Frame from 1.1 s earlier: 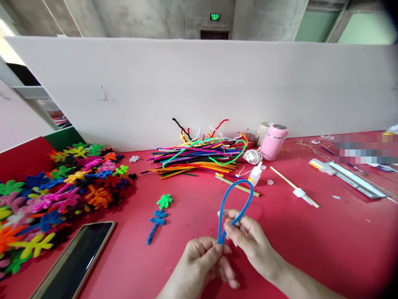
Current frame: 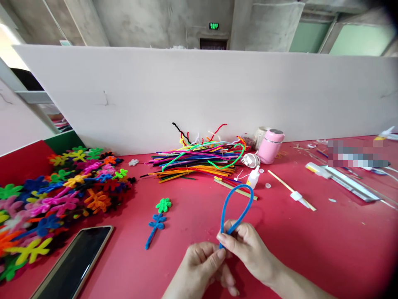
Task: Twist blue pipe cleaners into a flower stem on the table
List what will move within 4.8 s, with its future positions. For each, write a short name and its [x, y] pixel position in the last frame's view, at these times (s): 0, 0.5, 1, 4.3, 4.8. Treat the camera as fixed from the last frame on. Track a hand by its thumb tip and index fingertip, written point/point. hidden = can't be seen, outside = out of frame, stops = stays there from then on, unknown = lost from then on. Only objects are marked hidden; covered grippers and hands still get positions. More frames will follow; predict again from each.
blue pipe cleaner: [233, 213] [234, 215] [237, 223] [210, 209] [211, 209]
left hand: [226, 248]/[232, 268] [223, 250]/[228, 262] [231, 260]/[234, 279] [203, 244]/[206, 261] [204, 244]/[204, 261]
right hand: [221, 234]/[228, 247] [237, 210]/[235, 203] [249, 184]/[254, 171] unknown

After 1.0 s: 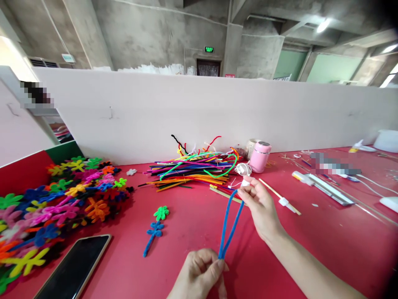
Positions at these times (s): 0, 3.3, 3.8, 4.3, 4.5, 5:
blue pipe cleaner: [230, 224] [206, 214] [207, 214] [201, 213] [200, 214] [211, 223]
left hand: [225, 258]/[228, 277] [201, 246]/[202, 262] [201, 246]/[202, 262] [195, 247]/[198, 262] [197, 247]/[202, 260] [199, 250]/[211, 260]

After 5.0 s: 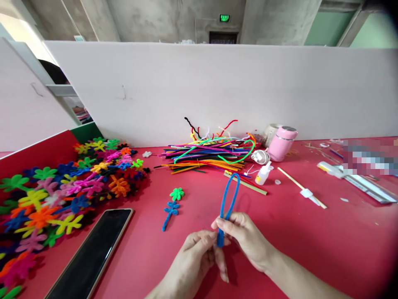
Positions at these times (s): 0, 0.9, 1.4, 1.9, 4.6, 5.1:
blue pipe cleaner: [228, 208] [229, 205] [230, 208] [233, 208] [230, 200] [230, 199]
right hand: [217, 220]/[213, 229] [231, 194]/[226, 189] [239, 169]/[244, 164] [233, 165]/[237, 162] [230, 165]/[233, 174] [230, 165]/[228, 174]

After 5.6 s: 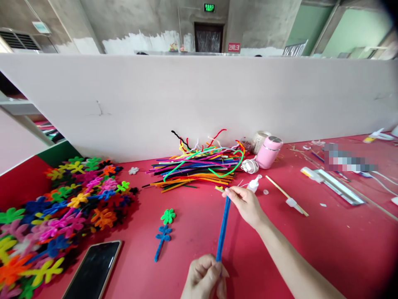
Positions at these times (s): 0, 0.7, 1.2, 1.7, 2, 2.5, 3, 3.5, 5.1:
blue pipe cleaner: [223, 229] [233, 235] [226, 248] [220, 284] [214, 274] [210, 267] [212, 270] [220, 253] [223, 241]
left hand: [221, 263]/[228, 281] [239, 277]/[243, 298] [225, 283]/[236, 290] [221, 243]/[229, 251] [216, 237]/[222, 247] [213, 242]/[221, 253] [218, 245]/[227, 253] [221, 248]/[231, 256] [224, 277]/[228, 290]
right hand: [227, 190]/[223, 197] [230, 189]/[225, 199] [225, 197]/[221, 208] [215, 219]/[210, 231] [219, 215]/[209, 211] [215, 238]/[209, 223] [216, 234]/[214, 220] [227, 212]/[228, 203] [234, 208]/[229, 200]

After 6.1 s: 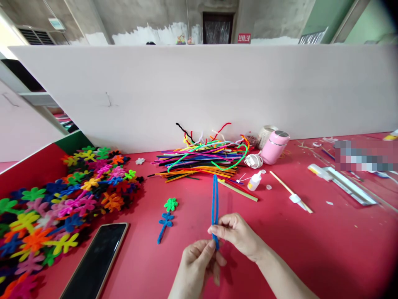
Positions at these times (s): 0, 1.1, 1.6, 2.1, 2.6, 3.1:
blue pipe cleaner: [215, 212] [223, 235] [219, 236] [212, 248] [207, 248] [204, 252]
right hand: [212, 228]/[215, 240] [222, 189]/[219, 197] [218, 190]/[216, 197] [208, 210]/[206, 220] [213, 218]/[204, 221] [212, 227]/[210, 232]

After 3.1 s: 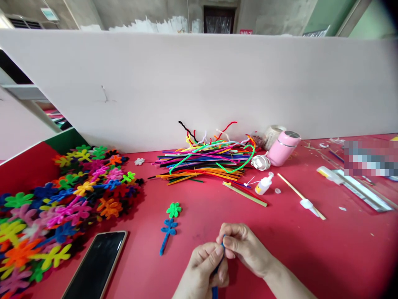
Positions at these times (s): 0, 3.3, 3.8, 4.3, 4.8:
blue pipe cleaner: [216, 270] hidden [226, 255] outside [221, 288]
right hand: [224, 240]/[221, 245] outside/[214, 271] [233, 236]/[223, 216] [243, 268]/[229, 229] [228, 225]/[224, 208]

